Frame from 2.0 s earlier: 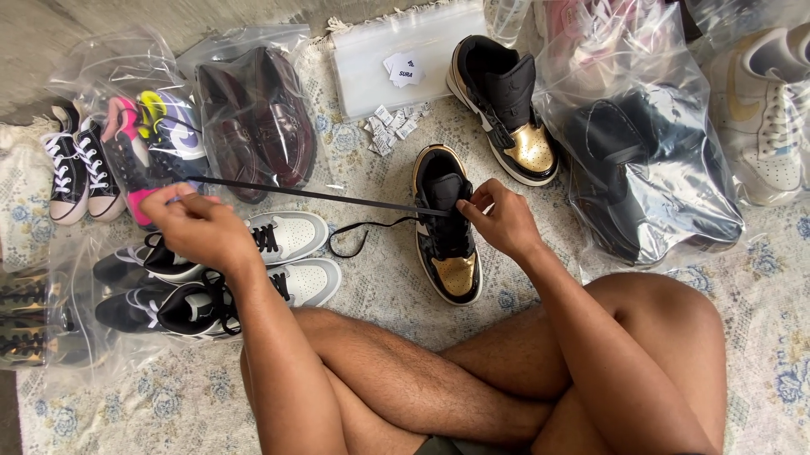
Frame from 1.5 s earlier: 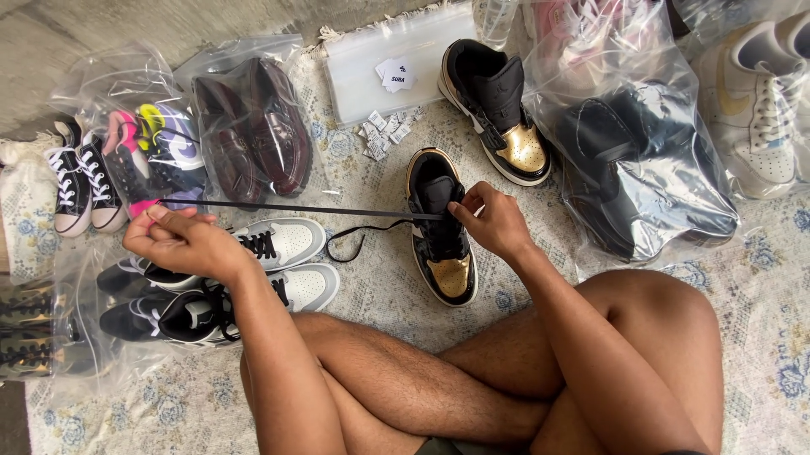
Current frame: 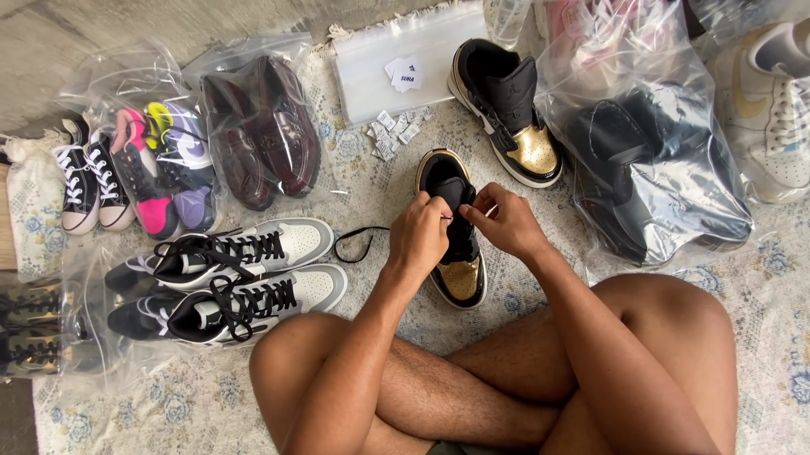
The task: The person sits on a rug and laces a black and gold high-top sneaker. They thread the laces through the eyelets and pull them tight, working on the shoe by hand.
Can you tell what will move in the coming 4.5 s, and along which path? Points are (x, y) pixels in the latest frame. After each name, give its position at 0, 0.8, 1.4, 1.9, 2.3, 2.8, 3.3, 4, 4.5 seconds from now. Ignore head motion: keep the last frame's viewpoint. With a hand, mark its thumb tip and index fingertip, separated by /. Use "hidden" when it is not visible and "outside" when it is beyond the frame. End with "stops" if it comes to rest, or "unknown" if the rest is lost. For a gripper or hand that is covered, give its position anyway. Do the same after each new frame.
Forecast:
black shoelace: (453, 225) (450, 228) (454, 227) (449, 226) (449, 225) (437, 221) (432, 217) (430, 213) (431, 207)
black and gold sneaker: (452, 231) (449, 227) (443, 220) stops
left hand: (447, 222)/(447, 220) (452, 228)/(450, 224) (447, 229)/(445, 225) (443, 227)/(442, 223) (446, 225)/(445, 220) (427, 225)/(428, 223) (419, 210)/(428, 185) (415, 209)/(421, 185) (417, 208)/(427, 190)
right hand: (463, 213)/(475, 212) (446, 196)/(441, 177) (456, 191)/(448, 189) (442, 192)/(443, 196) (448, 190)/(445, 199) (447, 192)/(440, 199) (446, 192)/(443, 203) (438, 191)/(436, 194) (437, 196)/(436, 188)

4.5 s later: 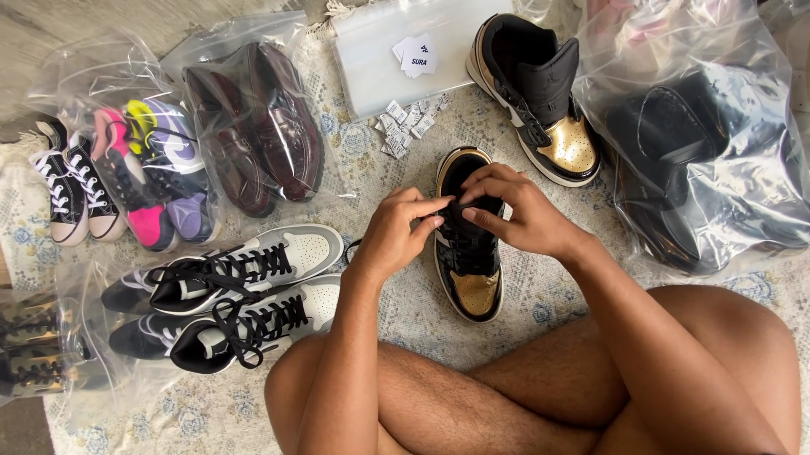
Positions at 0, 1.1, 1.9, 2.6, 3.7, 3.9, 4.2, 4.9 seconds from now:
black shoelace: (456, 222) (501, 241) (490, 253) (494, 244) (484, 265) (510, 254) (574, 262) (587, 269)
left hand: (439, 222)/(450, 201) (444, 220)/(441, 203) (456, 251)/(446, 247) (451, 243)/(454, 231) (448, 230)/(453, 193) (446, 230)/(449, 191) (446, 240)/(449, 197) (451, 238)/(457, 206)
right hand: (463, 212)/(461, 202) (524, 243)/(526, 271) (554, 251)/(571, 251) (511, 261)/(526, 271) (501, 268)/(497, 283) (534, 275)/(542, 288) (715, 305)/(712, 330) (781, 319)/(775, 338)

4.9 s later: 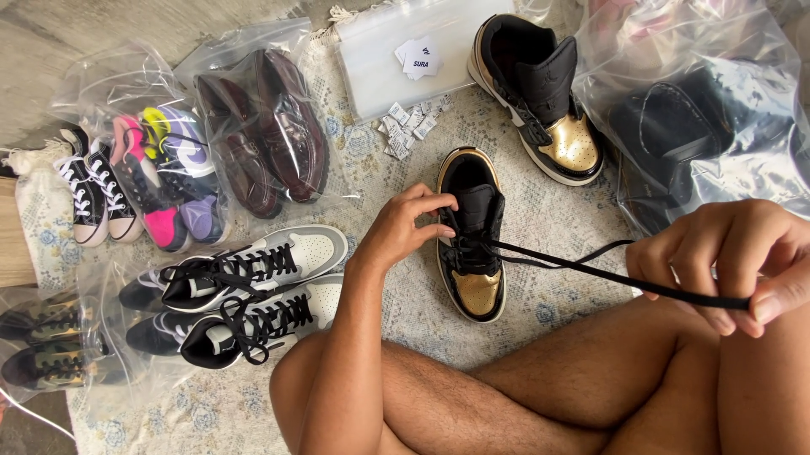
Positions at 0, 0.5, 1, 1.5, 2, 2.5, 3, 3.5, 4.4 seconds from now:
black shoelace: (576, 265) (557, 250) (539, 235) (522, 222) (497, 232) (497, 245) (517, 235) (508, 314) (545, 227)
black and gold sneaker: (471, 236) (470, 236) (469, 235) (468, 238) (472, 239) (471, 243) (469, 250) (465, 259) (466, 244)
left hand: (451, 238)/(457, 206) (447, 238)/(456, 204) (441, 229)/(457, 205) (444, 220)/(455, 201) (477, 230)/(481, 221) (475, 245)/(466, 245) (442, 298)/(441, 283) (492, 367)/(489, 322) (444, 229)/(444, 190)

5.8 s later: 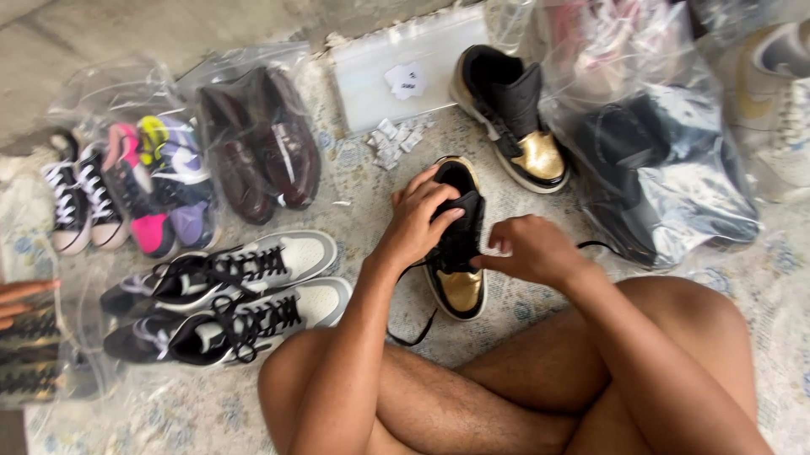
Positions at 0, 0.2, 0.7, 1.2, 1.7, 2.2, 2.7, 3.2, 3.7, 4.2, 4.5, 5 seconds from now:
black shoelace: (468, 259) (465, 253) (472, 251) (486, 222) (476, 229) (468, 235) (467, 239) (475, 242) (487, 242) (525, 244) (553, 250) (553, 249)
left hand: (463, 209)/(457, 201) (463, 207)/(459, 200) (461, 221)/(459, 195) (434, 235)/(466, 191) (444, 232)/(466, 188) (445, 226)/(465, 188) (447, 235)/(461, 187) (440, 217)/(457, 187) (446, 222)/(457, 189) (441, 241)/(458, 189) stops
right hand: (475, 265)/(493, 250) (467, 263)/(484, 255) (483, 258)/(484, 261) (502, 213)/(506, 219) (489, 227)/(487, 230) (478, 230)/(478, 235) (485, 231)/(485, 238) (497, 248)/(496, 253) (534, 235)/(528, 250) (645, 228)/(633, 245) (748, 236)/(718, 266) outside/(784, 283)

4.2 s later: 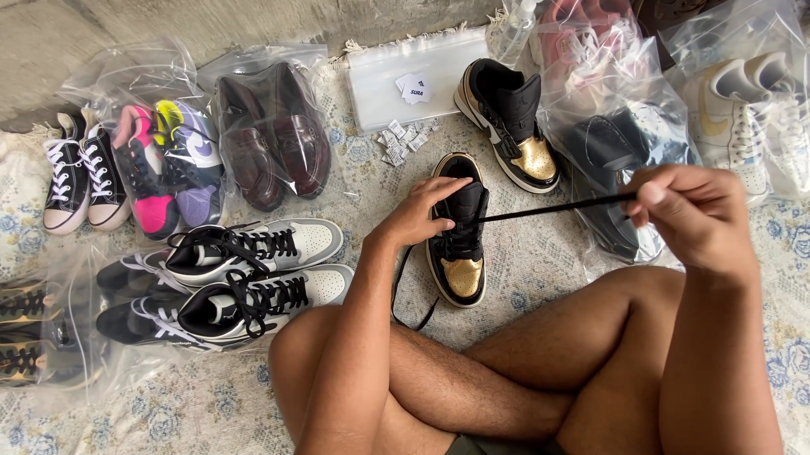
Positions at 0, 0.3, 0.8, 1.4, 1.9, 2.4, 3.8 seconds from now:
black shoelace: (538, 211) (567, 207) (563, 213) (562, 214) (560, 211) (558, 214) (555, 221)
left hand: (450, 226)/(468, 178) (450, 220)/(469, 178) (450, 220)/(469, 177) (452, 219)/(474, 179) stops
right hand: (642, 191)/(631, 208) (727, 181)/(704, 211) (791, 187)/(753, 227) (753, 198)/(723, 235) (780, 200)/(748, 230) (741, 212)/(737, 227) (740, 247)/(734, 264)

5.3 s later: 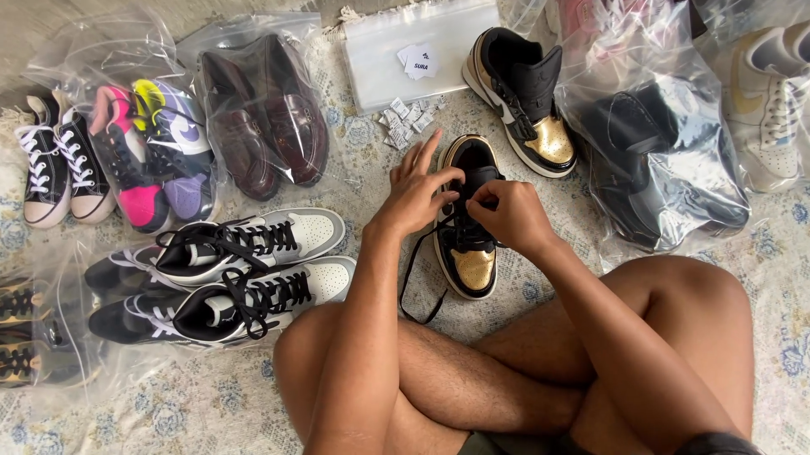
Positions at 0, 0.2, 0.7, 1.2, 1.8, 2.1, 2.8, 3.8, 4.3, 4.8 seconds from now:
left hand: (460, 197)/(465, 181) (461, 197)/(468, 184) (456, 198)/(464, 185) (457, 197)/(464, 184) (455, 196)/(463, 183) (452, 205)/(460, 184) (453, 212)/(459, 181) (458, 199)/(460, 182) (454, 218)/(458, 183) (455, 205)/(460, 186)
right hand: (469, 205)/(473, 206) (466, 203)/(469, 205) (453, 202)/(458, 201) (452, 207)/(459, 214) (457, 206)/(467, 196) (459, 209)/(459, 203) (472, 206)/(463, 203) (472, 202)/(469, 200) (490, 201)/(486, 202) (506, 195)/(503, 195)

